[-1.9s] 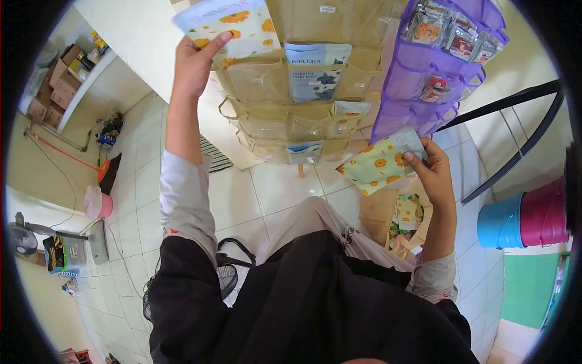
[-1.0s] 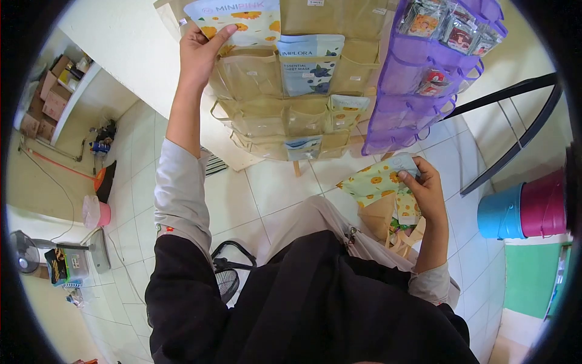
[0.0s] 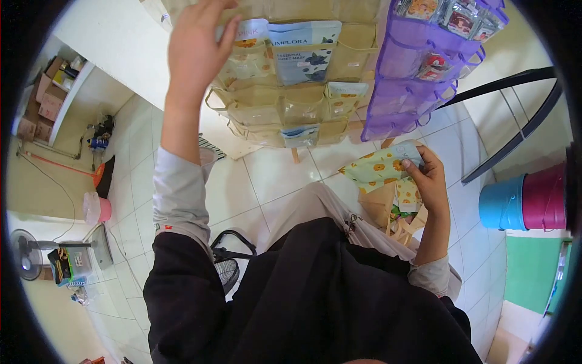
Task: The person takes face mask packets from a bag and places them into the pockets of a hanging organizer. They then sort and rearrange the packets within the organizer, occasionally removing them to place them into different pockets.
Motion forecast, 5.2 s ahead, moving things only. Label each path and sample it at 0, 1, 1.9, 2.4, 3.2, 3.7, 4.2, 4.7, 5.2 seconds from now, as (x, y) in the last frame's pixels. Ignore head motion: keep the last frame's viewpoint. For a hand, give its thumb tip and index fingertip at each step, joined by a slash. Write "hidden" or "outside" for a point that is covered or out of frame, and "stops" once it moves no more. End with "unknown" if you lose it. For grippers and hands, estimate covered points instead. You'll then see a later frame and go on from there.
yellow floral MiniPink mask packet: (380, 166) (267, 65) (230, 36) (245, 60) stops
left hand: (235, 18)/(226, 8) (248, 57)/(247, 31) (214, 26)/(206, 14) (233, 52)/(229, 33) (352, 143)/(357, 122) (346, 105)/(352, 87) (343, 107)/(350, 97) (343, 103)/(351, 84) (242, 52)/(241, 41)
right hand: (402, 161)/(403, 155) (414, 143)/(425, 123) (422, 154)/(428, 141) (456, 170)/(457, 167) (403, 207)/(415, 203) (404, 200)/(412, 203) (421, 190)/(423, 187) (432, 181)/(434, 176) (428, 181)/(431, 176)

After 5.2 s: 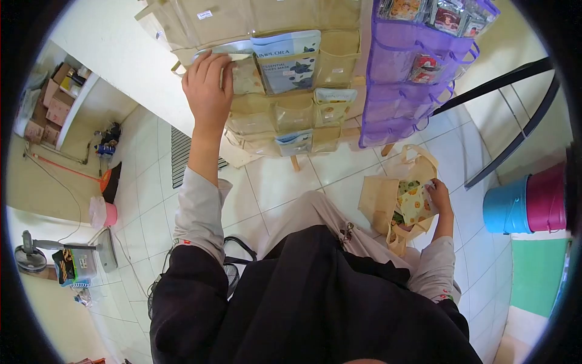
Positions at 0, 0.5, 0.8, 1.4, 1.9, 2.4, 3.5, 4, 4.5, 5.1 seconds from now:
yellow floral MiniPink mask packet: (416, 201) (406, 163) (369, 181) (348, 174) (235, 140) (237, 138) (266, 138) (271, 138) (260, 142) (260, 142)
blue Implora blueberry mask packet: (294, 141) (294, 141) (294, 141) (294, 141) (294, 141) (294, 141) (294, 141) (294, 141) (294, 141) (296, 123)
left hand: (230, 65)/(227, 54) (333, 147)/(335, 114) (363, 190)/(363, 172) (343, 181)/(345, 166) (230, 141)/(230, 133) (234, 138)/(233, 133) (256, 145)/(250, 131) (267, 150)/(262, 134) (285, 146)/(282, 133) (280, 121)/(280, 117)
right hand: (427, 186)/(430, 181) (419, 162)/(418, 153) (376, 173)/(379, 158) (362, 178)/(361, 168) (358, 175)/(360, 164) (356, 177)/(358, 169) (417, 160)/(419, 152) (413, 197)/(414, 192) (404, 210)/(409, 203) (400, 210)/(405, 204)

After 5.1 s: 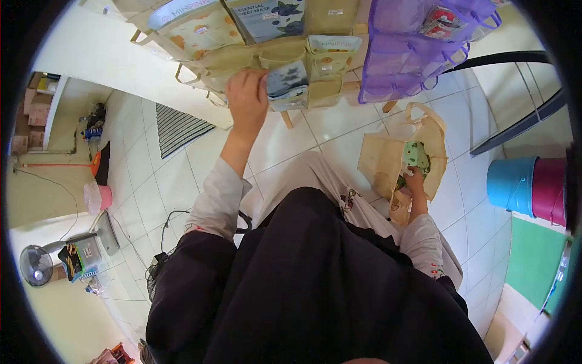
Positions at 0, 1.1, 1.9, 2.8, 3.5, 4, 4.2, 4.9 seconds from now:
right hand: (403, 173)/(409, 167) (403, 174)/(407, 168) (403, 183)/(407, 178) (400, 185)/(406, 180) (399, 186)/(405, 182) (397, 185)/(402, 181) (402, 173)/(404, 171) unknown

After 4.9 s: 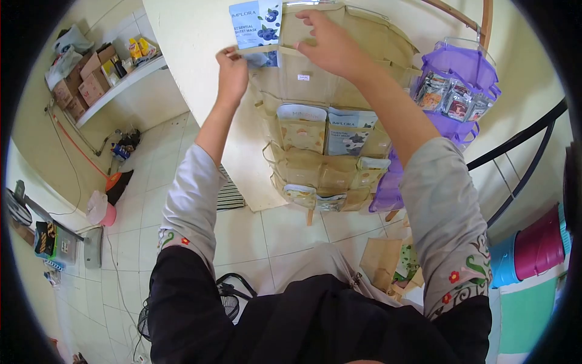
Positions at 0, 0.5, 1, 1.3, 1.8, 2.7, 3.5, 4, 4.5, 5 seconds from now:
blue Implora blueberry mask packet: (256, 29) (259, 34) (260, 25) (272, 25) (262, 40) (265, 60) (255, 64) stops
left hand: (239, 56)/(233, 49) (233, 65)/(244, 55) (248, 62)/(243, 50) (261, 59)/(248, 48) (247, 52)/(243, 44) (266, 62)/(256, 53) (272, 77)/(236, 64) (389, 228)/(398, 216) (373, 238)/(382, 224) (376, 241)/(384, 226)
right hand: (299, 45)/(298, 16) (307, 58)/(299, 29) (271, 24)/(276, 7) (285, 25)/(284, 9) (273, 27)/(277, 16) (281, 42)/(278, 30) (434, 145)/(437, 133) (408, 257)/(406, 254) (406, 258)/(403, 253) (397, 268)/(403, 254)

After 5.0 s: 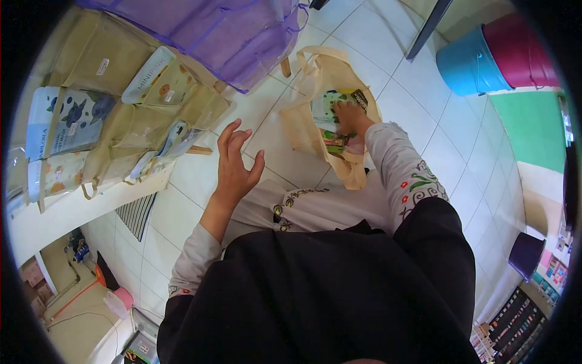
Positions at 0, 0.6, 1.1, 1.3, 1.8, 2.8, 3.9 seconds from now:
stack of green avocado mask packets: (329, 109) (327, 109) (337, 105) (332, 104) (91, 211) (82, 261) (75, 285)
left hand: (260, 152)/(249, 130) (263, 160)/(251, 136) (280, 162)/(271, 129) (315, 168)/(299, 116) (207, 159)/(200, 127) (147, 206)/(137, 175) (132, 228)/(117, 201)
right hand: (340, 128)/(336, 107) (345, 126)/(336, 107) (346, 104)/(342, 100) (352, 103)/(342, 99) (200, 136)/(196, 97) (178, 134)/(169, 95) unknown

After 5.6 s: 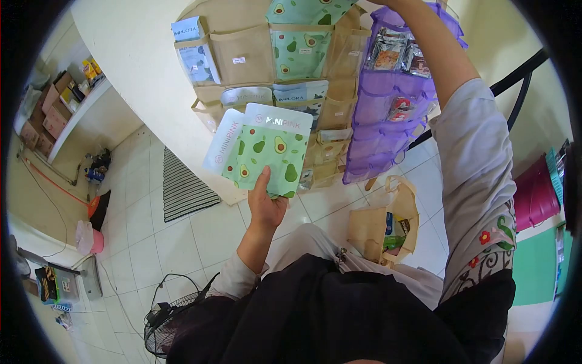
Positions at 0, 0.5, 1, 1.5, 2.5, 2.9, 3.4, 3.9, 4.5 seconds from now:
stack of green avocado mask packets: (257, 150) (247, 154) (237, 157) (265, 171) (306, 183) (303, 179) (303, 174) stops
green avocado mask packet: (307, 10) (304, 33) (300, 56) (299, 83) stops
green avocado mask packet: (270, 151) (260, 154) (251, 157) (327, 159) (300, 130) (295, 134) (292, 136) (293, 139) (284, 146)

